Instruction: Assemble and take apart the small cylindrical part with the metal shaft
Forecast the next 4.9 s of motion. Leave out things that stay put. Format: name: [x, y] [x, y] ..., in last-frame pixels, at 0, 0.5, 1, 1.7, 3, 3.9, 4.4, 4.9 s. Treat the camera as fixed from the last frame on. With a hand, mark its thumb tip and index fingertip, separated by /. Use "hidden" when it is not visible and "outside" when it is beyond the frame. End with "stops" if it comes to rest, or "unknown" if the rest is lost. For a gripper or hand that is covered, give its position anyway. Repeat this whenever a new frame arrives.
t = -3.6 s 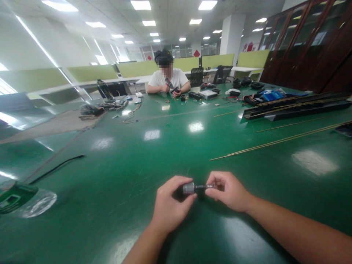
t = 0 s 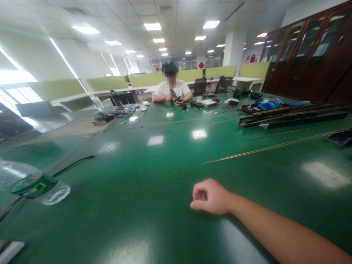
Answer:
right hand: [191, 208]/[196, 204] [191, 208]/[196, 204] [192, 210]/[199, 205] [193, 208]/[198, 199] [195, 198]/[191, 191] [195, 193]/[193, 190] [194, 193]/[194, 191] [195, 191]/[196, 189]

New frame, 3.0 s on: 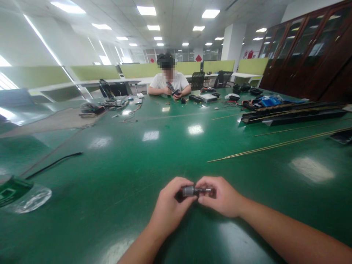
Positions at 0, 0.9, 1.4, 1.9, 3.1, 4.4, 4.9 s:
small gray cylindrical part with metal shaft: [190, 191] [188, 190] [188, 191] [187, 189] [179, 182] [137, 198] hidden
left hand: [193, 197]/[193, 189] [193, 195]/[192, 187] [192, 195]/[192, 186] [192, 193]/[191, 185] [186, 184]/[182, 177] [154, 202]/[145, 195] unknown
right hand: [200, 201]/[196, 194] [200, 195]/[198, 192] [198, 196]/[199, 193] [200, 193]/[201, 191] [209, 173]/[209, 183] [209, 170]/[208, 184] [207, 173]/[207, 186]

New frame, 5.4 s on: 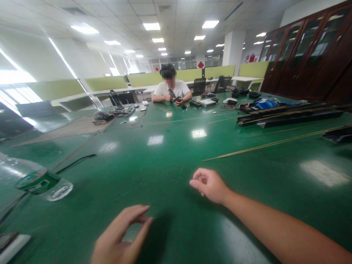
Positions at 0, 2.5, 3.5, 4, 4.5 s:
small gray cylindrical part with metal shaft: hidden [148, 205] [183, 194] stops
left hand: [147, 225]/[145, 212] [154, 209]/[149, 195] [188, 199]/[189, 190] stops
right hand: [190, 182]/[194, 184] [189, 212]/[198, 202] [190, 211]/[193, 203] stops

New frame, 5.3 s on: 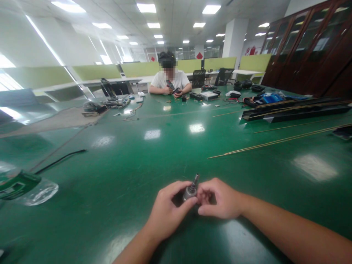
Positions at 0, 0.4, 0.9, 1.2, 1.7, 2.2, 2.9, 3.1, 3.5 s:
small gray cylindrical part with metal shaft: [191, 192] [190, 193] [187, 192] [187, 192] [188, 192] [189, 193] [186, 191] [185, 190] [174, 181]
left hand: [194, 199]/[195, 187] [194, 198]/[194, 189] [192, 196]/[189, 189] [193, 196]/[196, 183] [191, 197]/[191, 189] [191, 197]/[191, 190] [188, 195]/[187, 187] [187, 194]/[187, 186] [181, 185]/[176, 177]
right hand: [198, 215]/[200, 208] [198, 214]/[200, 207] [201, 192]/[198, 186] [202, 194]/[195, 180] [200, 197]/[195, 188] [198, 198]/[195, 193] [199, 192]/[197, 190] [199, 191]/[197, 190] [208, 167]/[210, 181]

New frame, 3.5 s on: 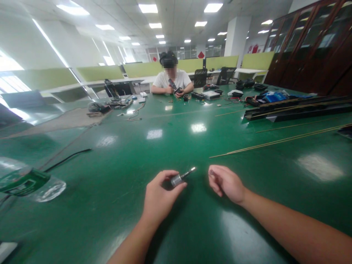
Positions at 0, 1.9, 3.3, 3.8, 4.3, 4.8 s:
small gray cylindrical part with metal shaft: [177, 180] outside outside [83, 253] [122, 223] [194, 197]
right hand: [210, 166]/[213, 180] [202, 189]/[211, 198] [200, 221]/[201, 213] [200, 222]/[201, 213] [201, 222]/[209, 213] [202, 217]/[211, 208]

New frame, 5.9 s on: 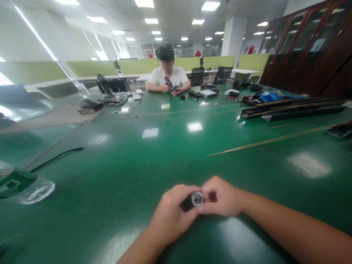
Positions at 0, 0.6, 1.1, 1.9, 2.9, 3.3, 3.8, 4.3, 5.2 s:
small gray cylindrical part with metal shaft: [197, 199] [197, 198] [187, 186] [189, 187] [187, 187] [186, 186] [186, 186] [184, 184] [141, 171]
left hand: [200, 205]/[203, 195] [199, 204]/[202, 194] [189, 191]/[190, 182] [192, 194]/[193, 179] [190, 192]/[191, 182] [189, 192]/[190, 181] [188, 191]/[190, 181] [187, 189]/[187, 178] [149, 168]/[146, 164]
right hand: [198, 215]/[211, 209] [198, 214]/[211, 209] [197, 203]/[205, 200] [201, 192]/[195, 185] [199, 188]/[197, 187] [199, 188]/[196, 187] [198, 188]/[197, 187] [200, 185]/[199, 184] [201, 177]/[201, 181]

